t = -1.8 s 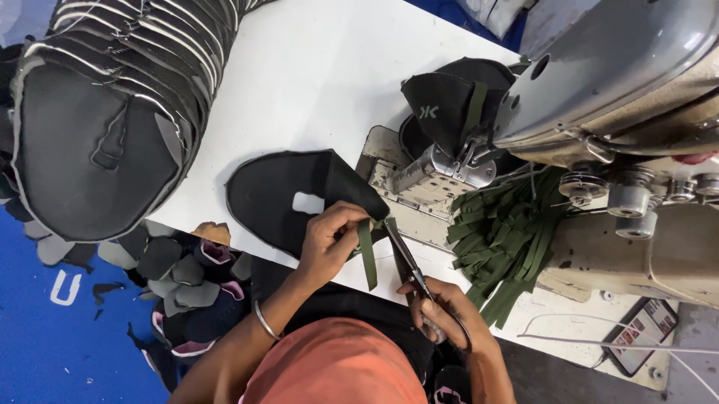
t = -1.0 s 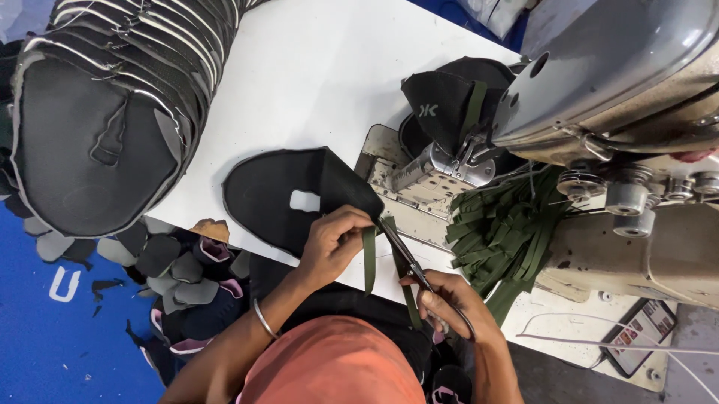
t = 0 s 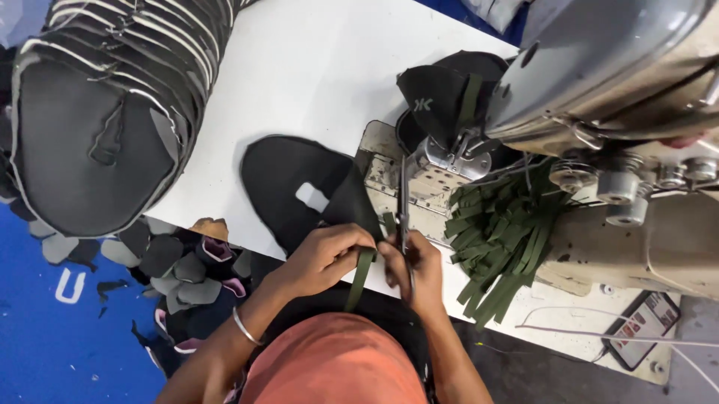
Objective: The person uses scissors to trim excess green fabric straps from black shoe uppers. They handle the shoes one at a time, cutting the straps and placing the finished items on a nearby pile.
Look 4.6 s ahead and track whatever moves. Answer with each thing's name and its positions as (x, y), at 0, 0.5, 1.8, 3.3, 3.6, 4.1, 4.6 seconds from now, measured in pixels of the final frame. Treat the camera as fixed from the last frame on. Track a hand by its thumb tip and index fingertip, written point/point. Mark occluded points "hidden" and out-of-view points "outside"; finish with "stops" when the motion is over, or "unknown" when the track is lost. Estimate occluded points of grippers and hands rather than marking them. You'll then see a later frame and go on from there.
metal scissors: (404, 230) (386, 221) (371, 279) (372, 285) (370, 283) (364, 274) (382, 241)
black shoe upper: (309, 193) (284, 188) (280, 176) (301, 168) (300, 167) (298, 159) (322, 162)
green fabric strap: (390, 228) hidden (394, 247) stops
left hand: (358, 253)/(368, 245) (335, 243)/(333, 220) (329, 216)/(335, 206) (322, 216)/(324, 209) (321, 218)/(324, 213) (327, 235)/(330, 228) (321, 237)/(326, 238)
right hand: (382, 248)/(388, 241) (364, 240)/(369, 235) (383, 282)/(362, 297) (388, 290)/(366, 308) (386, 290)/(362, 304) (361, 291)/(361, 303) (356, 258)/(360, 257)

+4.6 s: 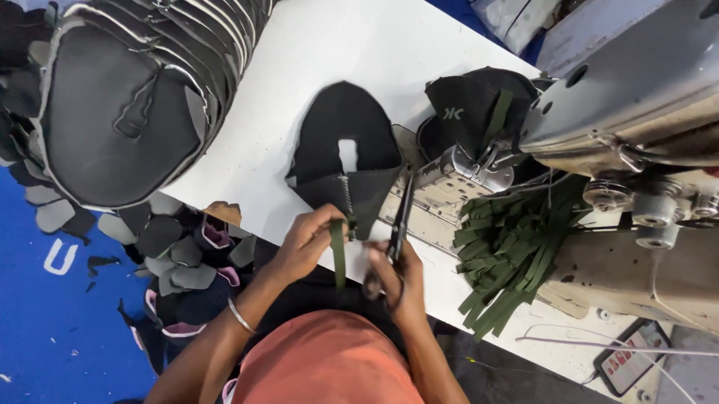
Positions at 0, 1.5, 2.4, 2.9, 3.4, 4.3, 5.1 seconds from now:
metal scissors: (397, 238) (428, 273) (419, 264) (424, 257) (379, 248) (454, 306) (531, 219)
black shoe upper: (345, 155) (333, 181) (108, 184) hidden hidden hidden (101, 157)
green fabric strap: (406, 245) (406, 245) (406, 245) (406, 245) (406, 245) (406, 245) (422, 286)
small stack of black shoe uppers: (431, 137) hidden hidden hidden (530, 99) outside (351, 100)
black shoe upper with logo: hidden hidden hidden hidden hidden outside (329, 124)
left hand: (337, 229)/(342, 230) (347, 241)/(334, 223) (130, 71)/(91, 69) outside (512, 22)/(525, 7) outside (414, 294)/(420, 262)
right hand: (370, 252)/(373, 252) (416, 286)/(423, 288) (410, 274)/(418, 280) (417, 273)/(423, 280) (388, 272)/(388, 273) (456, 340)/(455, 320) (539, 211)/(525, 208)

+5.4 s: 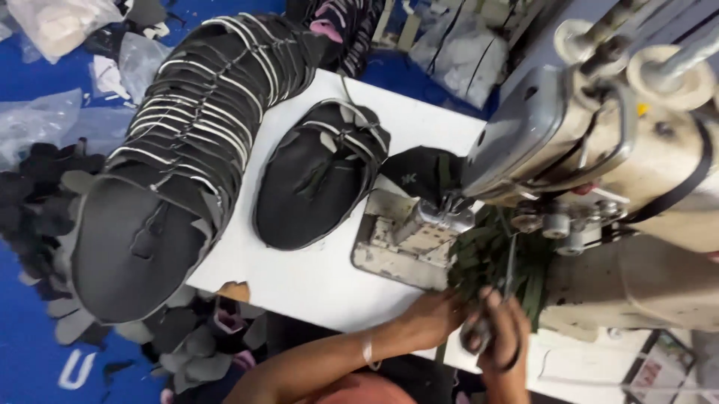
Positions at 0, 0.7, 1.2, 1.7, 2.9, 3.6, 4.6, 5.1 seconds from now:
metal scissors: (506, 294) (445, 306) (446, 336) (438, 336) (427, 311) (424, 312) (408, 338) (406, 352)
green fabric strap: (443, 342) hidden hidden (464, 272) stops
black shoe upper with logo: (309, 191) (282, 202) (349, 253) (358, 275) (352, 277) (345, 274) (344, 269) (355, 272)
left hand: (452, 320)/(466, 311) (306, 145)/(312, 160) (355, 260)/(361, 235) (387, 297)/(387, 284) (381, 299)/(381, 274) (374, 302)/(374, 276) (354, 301)/(346, 279) (357, 293)/(353, 265)
right hand: (496, 295)/(481, 296) (432, 306)/(426, 307) (440, 360)/(436, 341) (422, 352)/(452, 322) (429, 319)/(452, 295) (415, 314)/(444, 291) (393, 359)/(405, 331) (438, 382)/(375, 379)

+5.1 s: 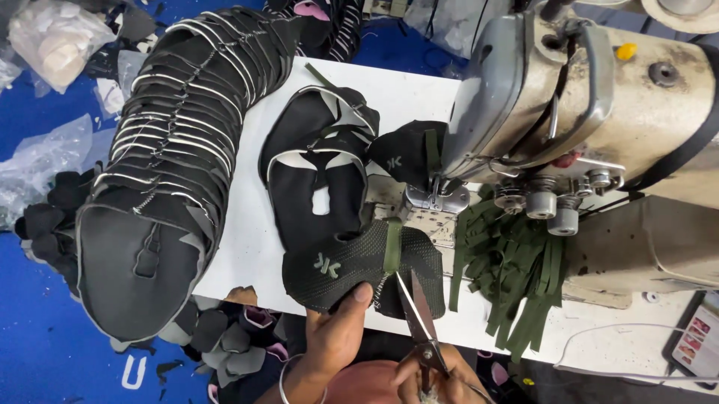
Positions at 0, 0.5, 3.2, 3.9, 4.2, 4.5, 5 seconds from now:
metal scissors: (427, 346) (422, 342) hidden (441, 311) (420, 355) (406, 343) (407, 343)
black shoe upper with logo: (359, 269) (359, 267) (372, 260) (312, 261) (339, 263) (343, 268) (345, 271)
left hand: (363, 293)/(353, 264) (360, 287)/(351, 262) (361, 279)/(369, 249) (319, 272)/(309, 253) (351, 272)/(349, 256) (363, 282)/(358, 265) (360, 288)/(348, 267)

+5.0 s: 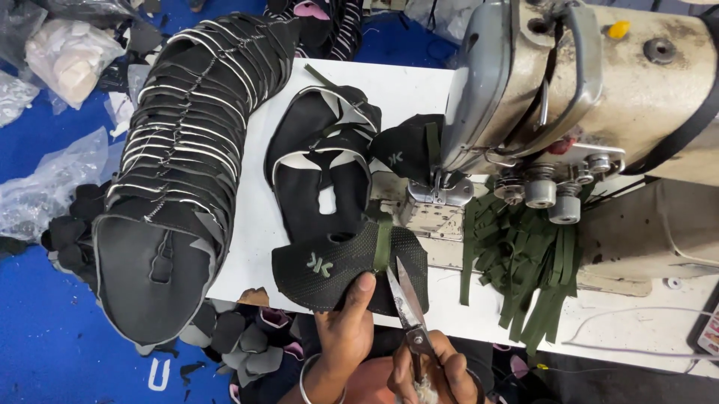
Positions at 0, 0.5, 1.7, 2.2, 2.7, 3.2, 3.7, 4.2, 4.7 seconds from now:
black shoe upper with logo: (351, 267) (359, 265) (339, 262) (337, 264) (352, 272) (350, 269) (353, 273) (365, 264) (370, 268)
left hand: (366, 283)/(354, 263) (369, 281)/(370, 253) (349, 274)/(342, 254) (342, 286)/(346, 248) (356, 284)/(353, 250) (351, 280)/(350, 246) (357, 286)/(359, 255) (357, 275)/(388, 258) (358, 283)/(381, 254)
right hand: (464, 360)/(399, 376) (460, 360)/(399, 372) (475, 352)/(385, 352) (467, 359)/(385, 349) (491, 368)/(397, 350) (487, 361)/(397, 341) (481, 359)/(400, 338) (469, 378)/(406, 348) (478, 376)/(408, 352)

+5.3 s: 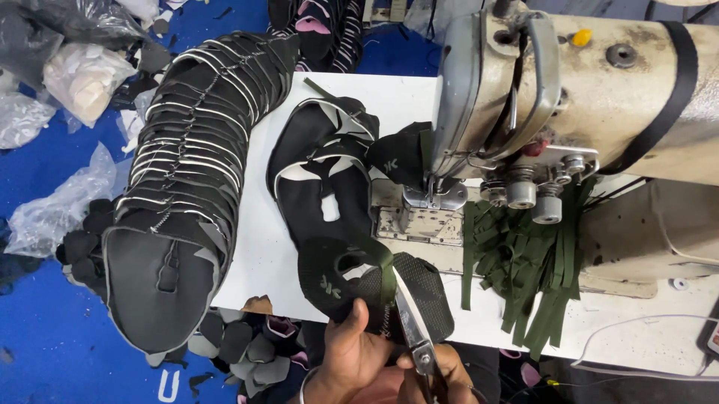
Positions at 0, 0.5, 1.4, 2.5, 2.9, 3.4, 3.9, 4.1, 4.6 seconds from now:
metal scissors: (420, 351) (425, 342) (443, 285) (447, 340) (442, 339) (433, 340) (443, 340) (443, 344) (475, 306)
black shoe upper with logo: (371, 284) (368, 282) (368, 296) (359, 264) (363, 271) (368, 281) stops
left hand: (357, 300)/(378, 274) (347, 295)/(373, 267) (372, 290)/(382, 273) (375, 277)/(373, 252) (375, 278)/(378, 258) (376, 274)/(384, 262) (376, 278)/(382, 265) (369, 281)/(369, 266) (382, 306)/(384, 299)
right hand: (473, 385)/(409, 360) (493, 368)/(421, 358) (410, 312)/(428, 287) (488, 359)/(442, 386) (483, 354)/(431, 375) (473, 370)/(417, 370) (480, 365)/(429, 367) (470, 377)/(434, 378) (452, 334)/(445, 319)

